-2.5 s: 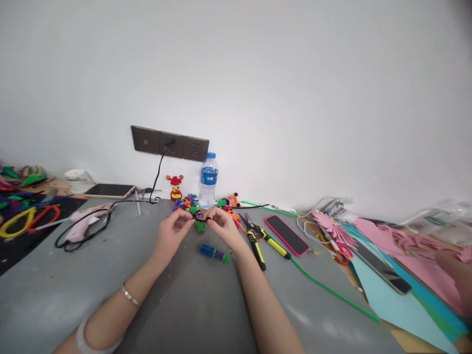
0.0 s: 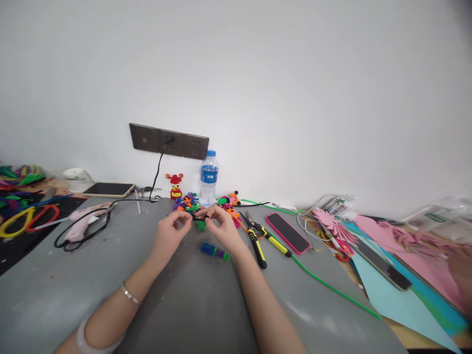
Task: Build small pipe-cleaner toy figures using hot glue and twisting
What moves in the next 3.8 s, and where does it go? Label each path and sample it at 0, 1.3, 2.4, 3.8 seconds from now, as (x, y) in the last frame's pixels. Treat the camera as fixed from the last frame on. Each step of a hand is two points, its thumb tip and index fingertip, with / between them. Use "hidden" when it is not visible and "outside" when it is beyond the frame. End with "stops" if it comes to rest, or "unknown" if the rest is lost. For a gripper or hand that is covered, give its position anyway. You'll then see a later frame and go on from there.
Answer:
right hand: (206, 220)/(210, 222) (206, 219)/(205, 220) (206, 219)/(210, 221) (200, 222)/(201, 220)

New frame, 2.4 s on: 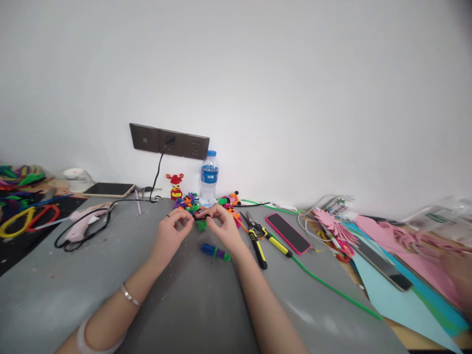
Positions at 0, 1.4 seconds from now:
right hand: (207, 219)/(211, 221) (201, 222)/(201, 221)

